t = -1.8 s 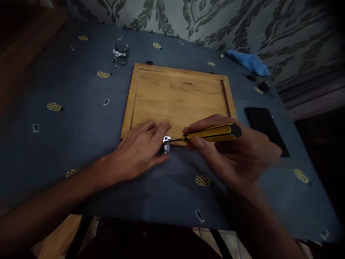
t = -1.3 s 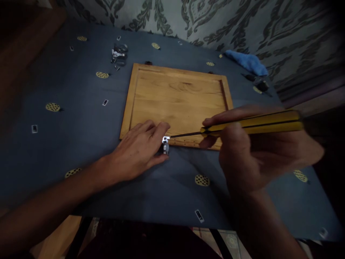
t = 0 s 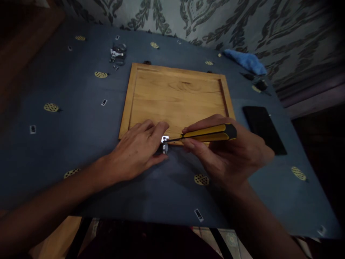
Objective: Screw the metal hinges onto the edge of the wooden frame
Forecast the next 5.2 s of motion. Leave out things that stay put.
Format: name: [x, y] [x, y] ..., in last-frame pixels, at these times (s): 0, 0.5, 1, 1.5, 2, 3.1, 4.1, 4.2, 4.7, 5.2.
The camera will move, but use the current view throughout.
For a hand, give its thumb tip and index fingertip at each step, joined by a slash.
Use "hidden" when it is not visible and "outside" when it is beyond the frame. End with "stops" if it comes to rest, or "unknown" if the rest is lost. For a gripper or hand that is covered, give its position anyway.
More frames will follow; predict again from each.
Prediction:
yellow and black screwdriver: [199, 135] [208, 133] [203, 132] [205, 133] [203, 134] [200, 137] [223, 127] [235, 119] [240, 116] [221, 114]
left hand: [162, 153]/[167, 132] [161, 152]/[166, 133] [162, 153]/[166, 134] [162, 153]/[166, 132] [162, 153]/[168, 131] [162, 153]/[167, 132] [161, 153]/[165, 130] [162, 153]/[167, 130] [162, 153]/[166, 131] [170, 150]/[166, 121]
right hand: [175, 136]/[182, 134] [187, 132]/[188, 128] [185, 130]/[188, 128] [186, 131]/[189, 130] [181, 133]/[188, 131] [173, 141]/[187, 135] [205, 121]/[207, 127] [233, 107]/[219, 122] [240, 100]/[226, 110] [222, 99]/[214, 110]

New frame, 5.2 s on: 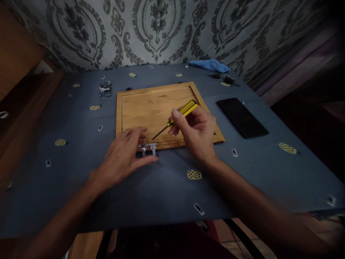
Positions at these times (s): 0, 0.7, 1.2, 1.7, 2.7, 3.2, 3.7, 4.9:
yellow and black screwdriver: [176, 119] [176, 119] [176, 119] [174, 118] [162, 110] stops
left hand: [156, 155]/[148, 132] [143, 136]/[144, 130] [146, 138]/[147, 133] [143, 136]/[144, 129] [93, 112]/[89, 109] [97, 117]/[92, 112] [101, 114]/[95, 108] unknown
right hand: [166, 112]/[174, 117] [166, 110]/[176, 120] [168, 109]/[177, 120] [169, 107]/[173, 115] [165, 110]/[166, 109] [163, 113]/[163, 110] [163, 116]/[164, 117] [165, 118]/[165, 120]

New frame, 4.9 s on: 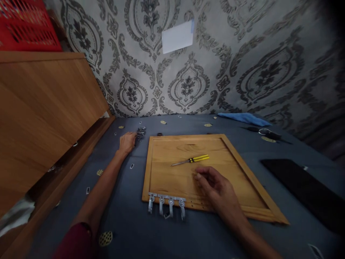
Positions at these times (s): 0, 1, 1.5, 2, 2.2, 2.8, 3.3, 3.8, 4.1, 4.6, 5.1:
silver metal hook hinge: hidden [134, 143] [136, 146] [138, 148] [144, 154] [176, 180] [182, 176] [183, 176] [186, 183] [200, 211] [195, 213]
right hand: [196, 173]/[195, 173] [195, 175]/[194, 174] [195, 175]/[194, 174] [196, 175]/[193, 175] [194, 177]/[191, 177] [185, 188]/[176, 182] [183, 185]/[186, 194] [182, 188]/[185, 194] [182, 195]/[185, 200] [195, 227]/[199, 231] [194, 227]/[194, 234]

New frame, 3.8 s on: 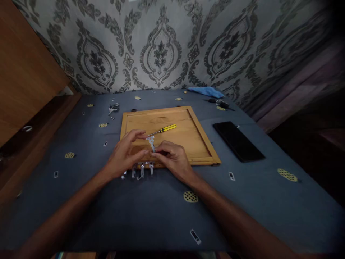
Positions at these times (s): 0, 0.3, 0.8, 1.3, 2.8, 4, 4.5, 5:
silver metal hook hinge: [151, 142] [153, 146] [164, 165] [161, 169] stops
left hand: [148, 149]/[146, 133] [155, 156]/[150, 135] [156, 172]/[163, 151] [157, 178]/[161, 153] [162, 175]/[164, 155] [155, 174]/[163, 153] [155, 175]/[162, 155] [158, 176]/[161, 155]
right hand: [150, 152]/[153, 157] [148, 156]/[153, 161] [159, 177]/[163, 180] [160, 178]/[160, 183] [162, 174]/[163, 185] [163, 177]/[166, 192] [167, 173]/[171, 189] [176, 173]/[163, 165]

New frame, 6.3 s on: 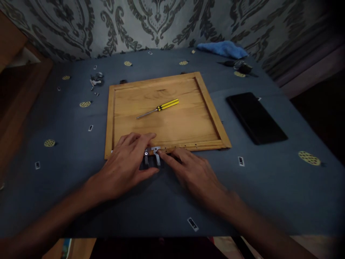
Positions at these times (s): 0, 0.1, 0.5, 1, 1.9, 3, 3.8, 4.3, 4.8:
right hand: [173, 160]/[157, 152] [173, 160]/[158, 153] [174, 161]/[158, 152] [173, 160]/[159, 152] [177, 157]/[160, 152] [173, 160]/[158, 153] [173, 160]/[158, 153] [175, 160]/[160, 152] [177, 157]/[165, 149]

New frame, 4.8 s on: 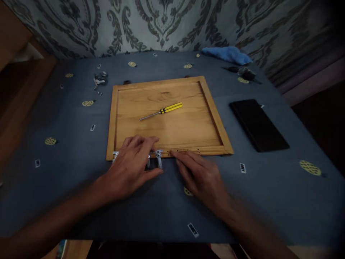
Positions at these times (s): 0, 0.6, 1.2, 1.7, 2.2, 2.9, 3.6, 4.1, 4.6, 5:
left hand: [159, 168]/[161, 143] [163, 176]/[159, 150] [165, 174]/[157, 155] [166, 174]/[156, 155] [166, 173]/[157, 155] [166, 176]/[158, 153] [166, 172]/[162, 149] [165, 170]/[165, 146] [165, 171]/[163, 144] [165, 173]/[158, 152]
right hand: [180, 162]/[167, 153] [178, 145]/[172, 152] [103, 106]/[103, 98] stops

